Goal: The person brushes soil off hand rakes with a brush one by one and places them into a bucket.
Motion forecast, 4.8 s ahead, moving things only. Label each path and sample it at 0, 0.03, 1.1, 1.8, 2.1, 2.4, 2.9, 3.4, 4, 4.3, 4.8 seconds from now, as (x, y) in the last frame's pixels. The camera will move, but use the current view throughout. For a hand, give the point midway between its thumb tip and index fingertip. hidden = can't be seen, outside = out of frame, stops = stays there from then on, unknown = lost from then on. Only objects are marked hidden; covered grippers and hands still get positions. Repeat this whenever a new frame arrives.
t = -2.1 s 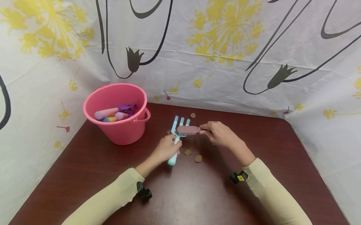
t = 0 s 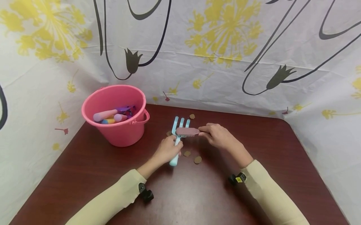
light blue hand rake: (178, 139) (178, 139) (178, 138) (177, 138) (178, 138) (177, 138) (176, 135) (177, 130) stops
pink brush: (194, 132) (194, 132) (198, 126) (207, 128) (209, 129) (209, 128) (211, 128) (213, 126) (215, 121) (210, 119) (200, 120)
left hand: (184, 143) (184, 143) (184, 143) (183, 143) (184, 143) (183, 143) (181, 140) (177, 136) (176, 135) (177, 132) (178, 131)
right hand: (202, 133) (202, 132) (205, 129) (215, 130) (216, 130) (216, 130) (218, 130) (220, 128) (221, 124) (217, 122) (206, 123)

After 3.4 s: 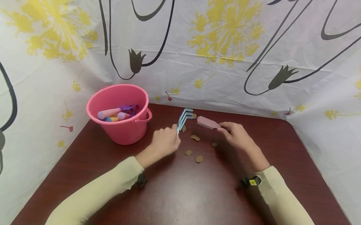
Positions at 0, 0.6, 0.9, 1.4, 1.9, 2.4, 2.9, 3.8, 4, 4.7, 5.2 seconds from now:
pink brush: (214, 125) (216, 121) (212, 118) (201, 120) (195, 123) (193, 126) (191, 125) (196, 120) (192, 122) (198, 118) (199, 121)
right hand: (221, 128) (223, 124) (218, 121) (208, 122) (202, 126) (200, 129) (199, 127) (202, 122) (200, 124) (205, 122) (206, 124)

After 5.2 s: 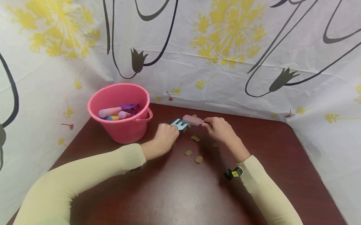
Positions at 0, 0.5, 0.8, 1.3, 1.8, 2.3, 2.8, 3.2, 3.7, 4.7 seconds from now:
light blue hand rake: (177, 127) (177, 126) (178, 126) (177, 126) (175, 121) (171, 106) (160, 92) (141, 88) (121, 88) (119, 96)
pink brush: (199, 121) (202, 121) (201, 121) (209, 120) (209, 123) (212, 124) (215, 123) (218, 124) (227, 125) (231, 127)
left hand: (174, 133) (175, 132) (175, 132) (175, 132) (173, 127) (167, 112) (154, 104) (134, 101) (118, 104) (119, 108)
right hand: (206, 125) (209, 124) (208, 124) (216, 123) (215, 126) (219, 128) (222, 126) (226, 127) (234, 128) (238, 130)

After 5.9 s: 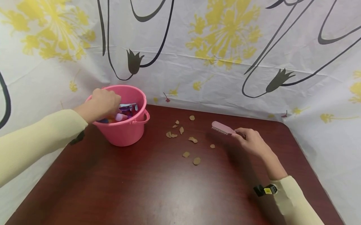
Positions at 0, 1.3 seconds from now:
pink brush: (229, 131) (243, 137)
left hand: (120, 113) (167, 125)
right hand: (236, 134) (251, 143)

